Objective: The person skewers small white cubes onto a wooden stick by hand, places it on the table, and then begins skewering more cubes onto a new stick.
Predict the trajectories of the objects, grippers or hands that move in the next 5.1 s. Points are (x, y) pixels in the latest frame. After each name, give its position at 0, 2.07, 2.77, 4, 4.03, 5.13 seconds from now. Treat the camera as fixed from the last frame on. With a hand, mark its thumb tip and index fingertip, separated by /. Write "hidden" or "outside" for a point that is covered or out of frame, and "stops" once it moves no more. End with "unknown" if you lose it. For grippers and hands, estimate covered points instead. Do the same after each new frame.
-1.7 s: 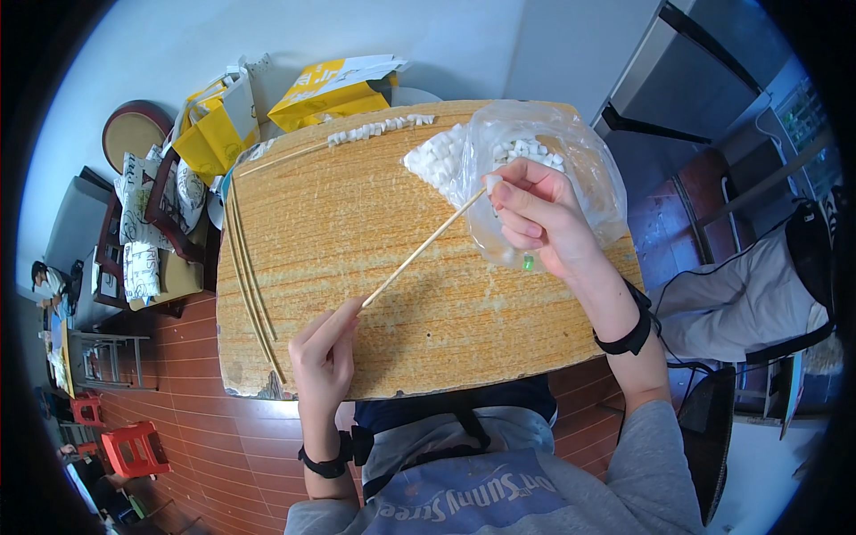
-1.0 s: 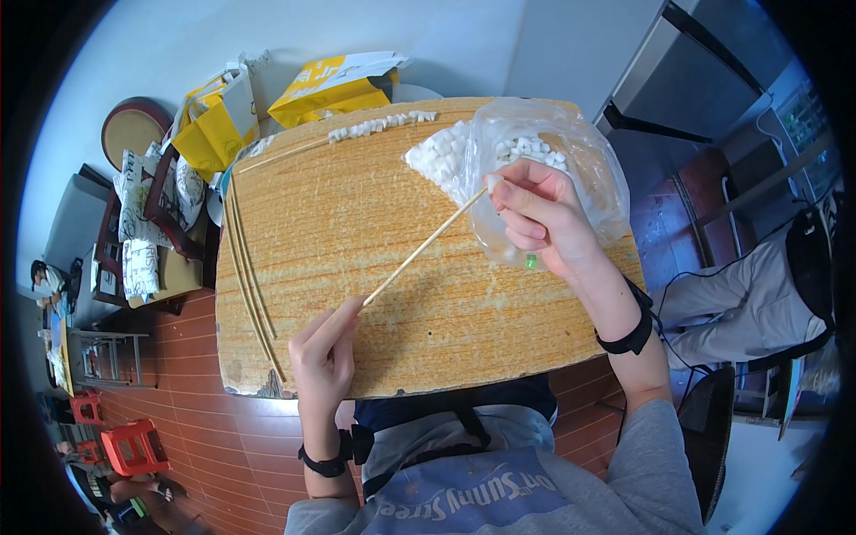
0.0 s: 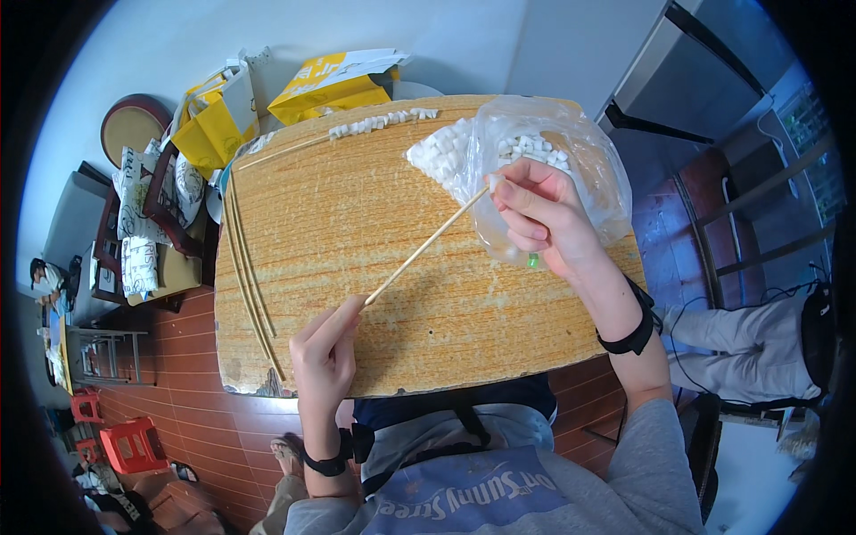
wooden skewer: (419, 250) (419, 252) (419, 252) (419, 253) (419, 253) (459, 245)
small white cube: (494, 182) (489, 185) (488, 185) (489, 186) (489, 186) (410, 285)
left hand: (348, 322)/(355, 299) (350, 322)/(357, 299) (349, 322)/(358, 299) (349, 322)/(358, 299) (349, 322)/(359, 299) (368, 319)/(382, 292)
right hand: (502, 190)/(499, 186) (501, 190)/(496, 192) (501, 190)/(494, 191) (496, 193)/(502, 197) (496, 193)/(502, 197) (436, 286)/(427, 271)

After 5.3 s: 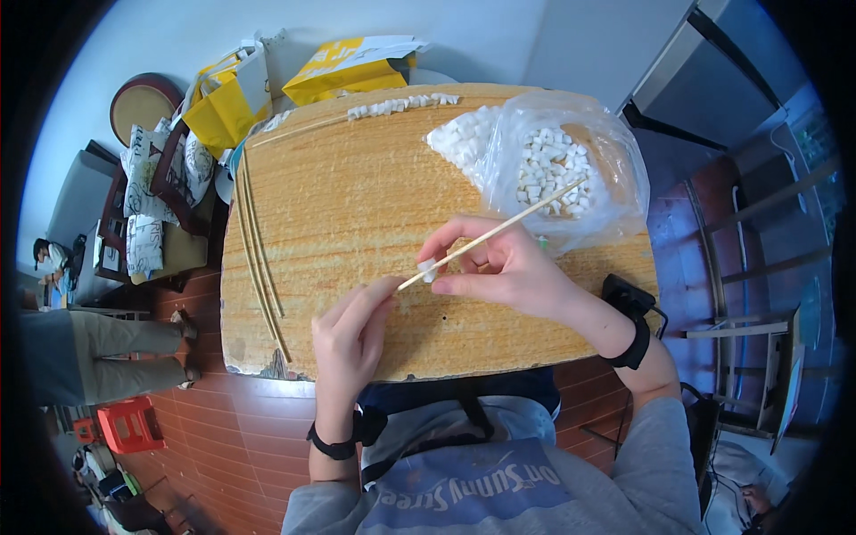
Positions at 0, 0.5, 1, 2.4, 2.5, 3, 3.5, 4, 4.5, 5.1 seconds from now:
wooden skewer: (481, 238) (485, 244) (483, 247) (446, 195) (450, 191) (456, 194) (454, 195) (447, 196) (454, 210) (454, 206)
small white cube: (428, 270) (431, 275) (431, 278) (419, 213) (416, 214) (424, 218) (422, 219) (414, 218) (428, 225) (425, 223)
small white oblong cube: hidden hidden hidden hidden hidden hidden hidden (537, 133) (564, 114) (557, 120)
left hand: (386, 297)/(393, 281) (390, 298)/(392, 283) (390, 299)/(394, 281) (369, 285)/(370, 278) (370, 284)/(370, 278) (372, 283)/(371, 278) (373, 283)/(370, 278) (368, 285)/(365, 280) stops
right hand: (439, 288)/(428, 265) (443, 289)/(433, 269) (439, 293)/(427, 271) (572, 166)/(563, 152) (567, 169)/(560, 154) (532, 161)/(527, 148) (526, 157)/(525, 153) (548, 141)/(536, 135) (580, 124)/(550, 117) (571, 130)/(543, 122)

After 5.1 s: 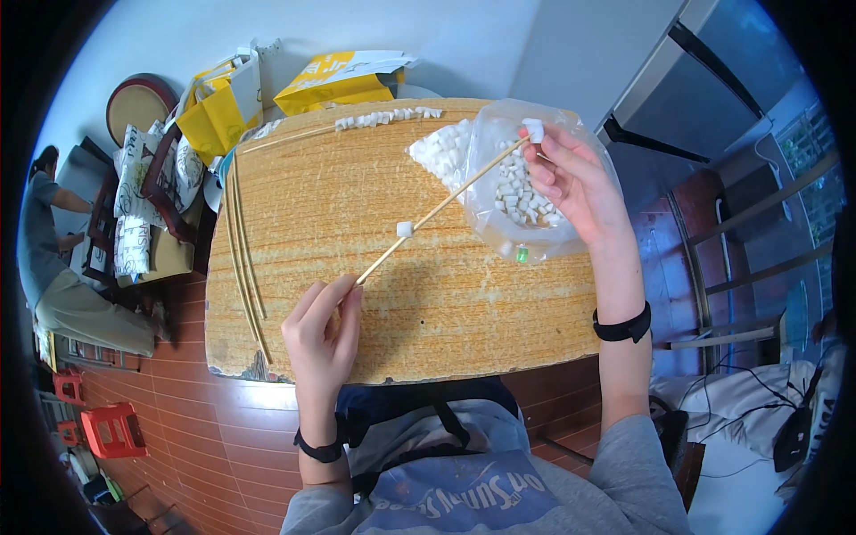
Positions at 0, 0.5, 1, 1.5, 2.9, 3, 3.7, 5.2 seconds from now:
wooden skewer: (433, 213) (436, 217) (431, 229) hidden (426, 223) (426, 224) (427, 226) (447, 233)
small white cube: (405, 229) (406, 233) (401, 248) hidden (394, 243) (394, 242) (400, 252) (409, 258)
small white oblong cube: (534, 130) (536, 134) (527, 154) (526, 141) (517, 149) (516, 149) (516, 153) (417, 247)
left hand: (352, 292)/(351, 281) (354, 295)/(354, 283) (353, 303)/(360, 296) unknown
right hand: (546, 139)/(520, 133) (548, 147)/(534, 138) (541, 167)/(528, 155) (538, 154)/(527, 146) (531, 157)/(513, 157) (529, 157)/(512, 157) (525, 160)/(511, 163) (429, 261)/(426, 252)

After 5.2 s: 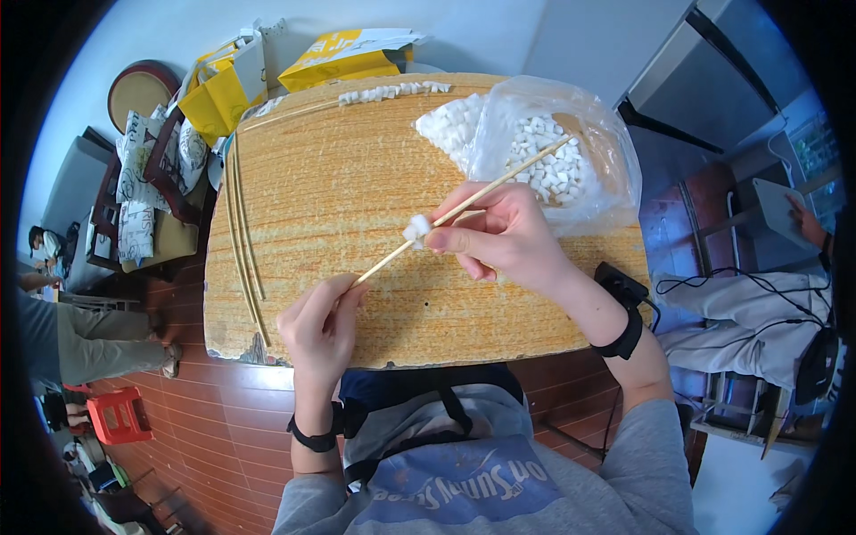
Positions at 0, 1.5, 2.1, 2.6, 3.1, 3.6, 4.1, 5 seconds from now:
wooden skewer: (455, 211) (430, 178) (419, 181) (445, 203) (442, 201) (444, 201) (447, 204) (440, 208)
small white cube: (413, 237) (381, 231) (391, 220) (409, 233) (407, 233) (408, 232) (409, 236) (401, 237)
small white oblong cube: (421, 225) (392, 220) (397, 207) (417, 225) (415, 223) (417, 224) (418, 228) (409, 228)
small white cube: hidden hidden (523, 149) (550, 117) (551, 117) (553, 114) (561, 122) (543, 132)
left hand: (355, 282)/(352, 282) (329, 276)/(345, 285) (339, 273)/(339, 278) (348, 278)/(348, 284) (350, 279)/(349, 281) (353, 279)/(351, 280) (351, 283)/(350, 284) (346, 284)/(347, 287)
right hand: (435, 240)/(431, 231) (540, 159)/(534, 151) (539, 148)/(540, 151) (567, 120)/(566, 126) (568, 124)/(562, 129) (572, 119)/(552, 107) (572, 125)/(543, 112) (546, 139)/(523, 124)

